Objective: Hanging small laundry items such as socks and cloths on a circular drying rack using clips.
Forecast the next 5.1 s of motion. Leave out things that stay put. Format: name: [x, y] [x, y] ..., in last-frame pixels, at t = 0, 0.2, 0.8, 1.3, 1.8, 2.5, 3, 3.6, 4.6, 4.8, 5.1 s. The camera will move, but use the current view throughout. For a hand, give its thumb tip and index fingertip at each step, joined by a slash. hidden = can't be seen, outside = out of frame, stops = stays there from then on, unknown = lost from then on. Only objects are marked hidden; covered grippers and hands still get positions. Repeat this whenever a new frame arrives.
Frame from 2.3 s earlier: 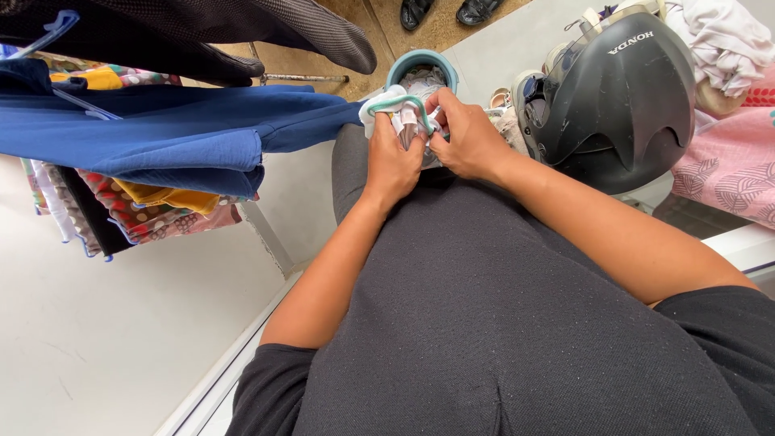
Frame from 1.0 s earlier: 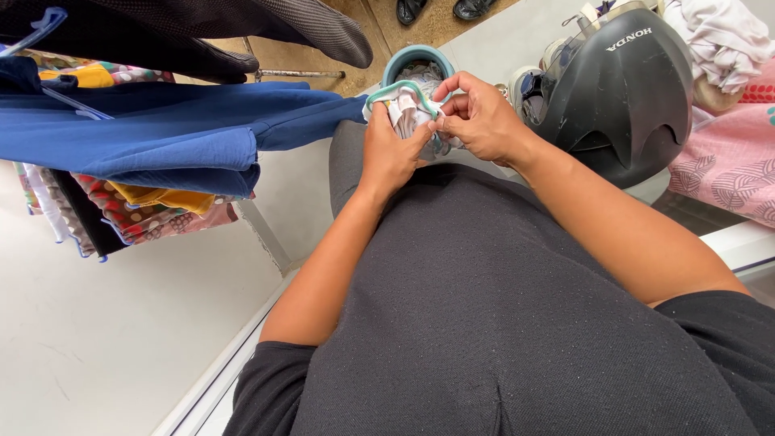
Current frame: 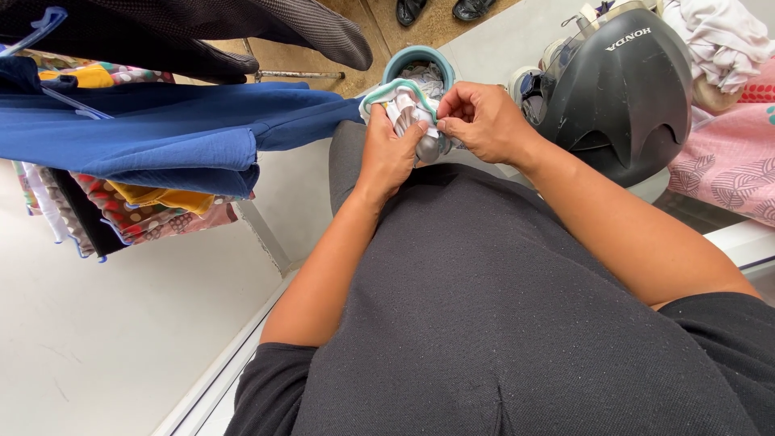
white garment with teal trim: [406, 114] [408, 111] [399, 111] [410, 114] [418, 122] [402, 79] [405, 61] [404, 33] [448, 22] [444, 24] [462, 32]
left hand: [420, 123]/[401, 107] [425, 123]/[411, 109] [408, 120]/[393, 114] [431, 123]/[421, 108] [420, 122]/[418, 114] [420, 91]/[399, 75] [433, 70]/[403, 56] [439, 42]/[414, 44] [459, 50]/[435, 36] [458, 43]/[436, 27] [464, 44]/[453, 17]
right hand: [440, 125]/[440, 115] [440, 129]/[437, 109] [432, 135]/[430, 109] [434, 118]/[435, 95] [440, 101]/[448, 100] [440, 99]/[443, 82] [448, 78]/[458, 58] [458, 58]/[461, 41] [475, 55]/[482, 36] [467, 65]/[473, 35] [475, 72]/[481, 41]

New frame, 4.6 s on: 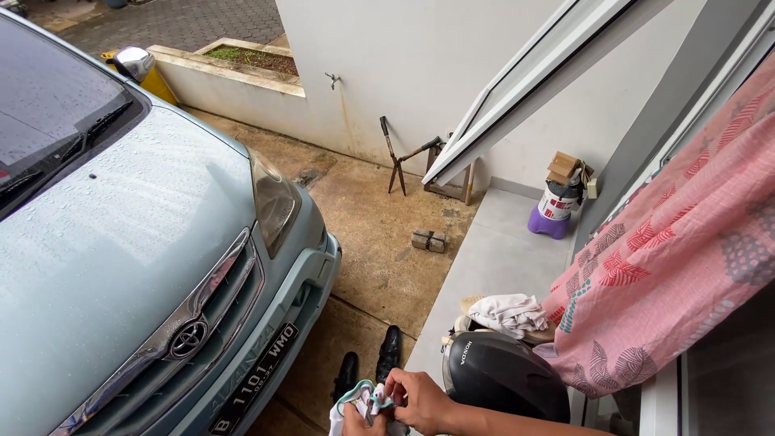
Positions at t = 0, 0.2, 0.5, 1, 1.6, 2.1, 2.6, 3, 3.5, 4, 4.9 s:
white garment with teal trim: [367, 403] [365, 406] [379, 403] [370, 407] [367, 412] outside outside outside [349, 424] [326, 397] [378, 403]
left hand: [386, 411]/[366, 414] [382, 408]/[363, 409] [386, 407]/[370, 395] [373, 405]/[354, 414] outside outside outside outside outside [279, 431]/[279, 412] outside
right hand: [392, 413]/[388, 400] [392, 422]/[384, 402] [399, 423]/[391, 403] [415, 426]/[399, 405] [399, 390]/[368, 368] [394, 411]/[393, 414] outside/[385, 433] [383, 403]/[387, 396] [377, 362]/[382, 361] [375, 351]/[379, 346] [391, 341]/[376, 349]

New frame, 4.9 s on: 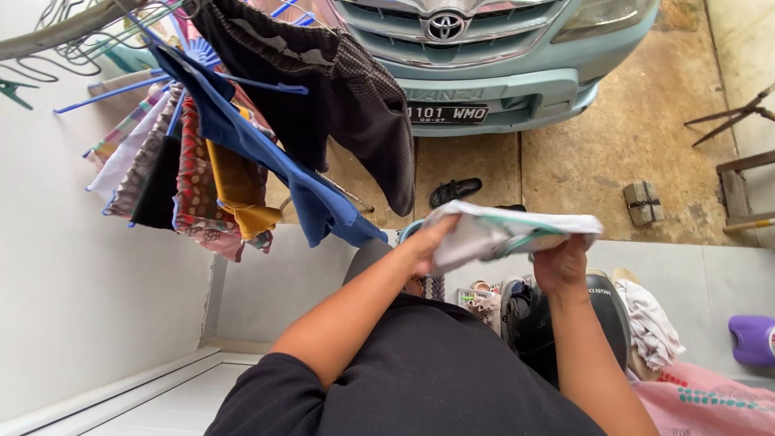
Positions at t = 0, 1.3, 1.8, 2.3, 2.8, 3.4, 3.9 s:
white garment with teal trim: [511, 234] [479, 229] [473, 231] [468, 256] [472, 239] [495, 230] [522, 203]
left hand: [466, 212]/[466, 230] [409, 218]/[409, 226] [394, 197]/[394, 206] [395, 234]/[392, 248] [393, 212]/[392, 222] [411, 204]/[409, 209] [412, 183]/[404, 182]
right hand: [584, 220]/[556, 208] [550, 226]/[557, 237] [540, 220]/[544, 230] [516, 228]/[524, 236] [536, 212]/[536, 219] [588, 200]/[585, 210] [624, 202]/[627, 206]

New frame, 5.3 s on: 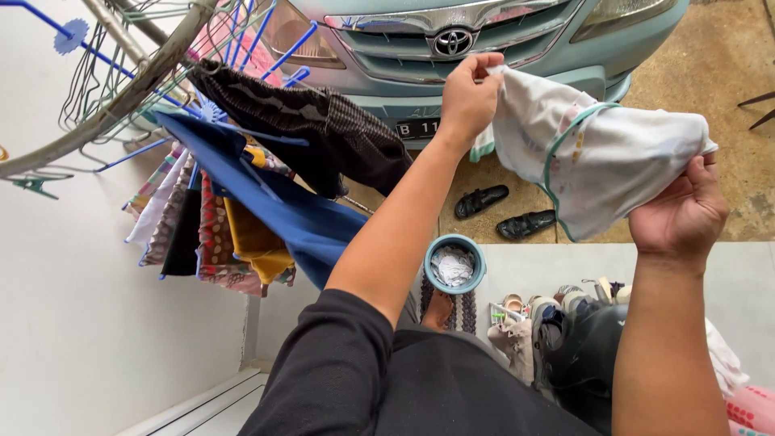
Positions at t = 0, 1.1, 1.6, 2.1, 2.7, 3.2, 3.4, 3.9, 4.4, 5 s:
white garment with teal trim: [587, 155] [498, 103] [465, 137] [443, 176] [452, 175] [446, 187] [440, 187] [437, 180] [434, 195] [418, 188]
metal drying rack with hangers: [188, 91] [188, 91] [183, 74] [172, 59] [179, 72] [193, 92] [190, 91] [202, 90] [233, 103] [216, 97]
left hand: [496, 77]/[503, 62] [437, 99]/[415, 82] [277, 100]/[200, 40] [143, 105]/[137, 98] [95, 137]/[93, 132] [49, 139]/[43, 130] [74, 127]/[38, 114] [338, 166]/[339, 161] [284, 137]/[284, 132] [252, 98]/[253, 107]
right hand: [692, 159]/[698, 138] [553, 89]/[554, 67] [501, 93]/[496, 77] [483, 149]/[475, 138] [480, 144]/[471, 138] [476, 151]/[467, 146] [461, 152]/[454, 148] [454, 155]/[447, 150] [448, 179]/[443, 174] [435, 176]/[433, 172]

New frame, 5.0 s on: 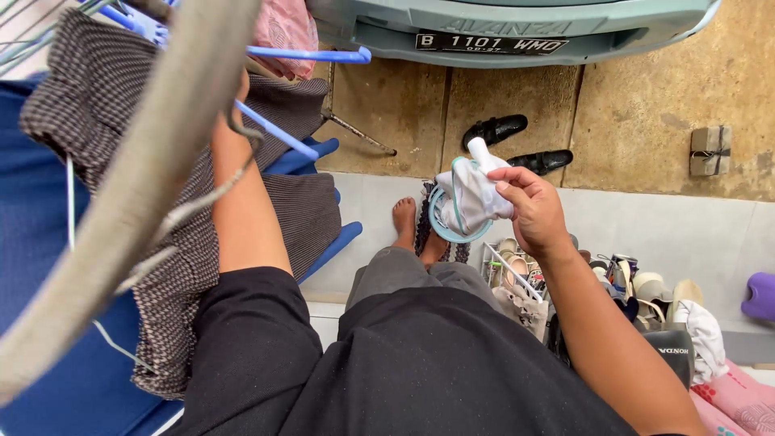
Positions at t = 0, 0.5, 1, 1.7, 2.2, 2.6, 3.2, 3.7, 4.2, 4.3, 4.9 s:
white garment with teal trim: [470, 191] [474, 185] [471, 182] [499, 134] [559, 110] [553, 122] [594, 90] [590, 93] [642, 44] [639, 19] [480, 4]
metal drying rack with hangers: [170, 36] [176, 67] [157, 42] [147, 42] stops
left hand: [221, 13]/[224, 27] [251, 63]/[248, 74] [262, 81]/[255, 85] [445, 163]/[460, 189] [495, 172]/[496, 175] [453, 108]/[456, 115] [454, 63]/[451, 41] [447, 77]/[435, 59] outside outside outside
right hand: [496, 183]/[491, 173] [484, 172]/[478, 164] [491, 182]/[485, 172] [557, 179]/[565, 157] [693, 203]/[716, 177] [765, 205]/outside outside outside outside outside outside

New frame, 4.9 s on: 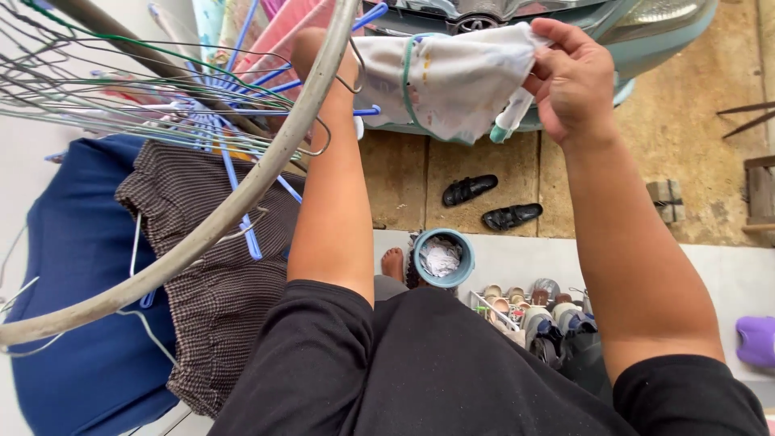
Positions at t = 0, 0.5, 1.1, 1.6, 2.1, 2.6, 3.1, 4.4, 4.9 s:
white garment with teal trim: [442, 82] [353, 104] [329, 121] [362, 127] [352, 127] [319, 99] stops
white garment with blue print: [440, 257] [440, 257] [440, 257] [440, 257] [440, 257] [440, 257] [440, 257] [451, 251] [463, 263]
left hand: [329, 53]/[330, 45] [254, 88]/[250, 86] [262, 97]/[231, 91] [257, 107]/[244, 100] [299, 68]/[295, 68] [458, 202]/[463, 173] [396, 261]/[397, 257] [443, 268]/[439, 253] [448, 244]/[451, 238]
right hand: [535, 50]/[534, 28] [406, 70]/[390, 51] [367, 77]/[354, 79] [396, 83]/[389, 92] [419, 107]/[418, 97] [462, 231]/[459, 230] [436, 286]/[434, 290] [455, 267]/[455, 260] [484, 273]/[483, 265]

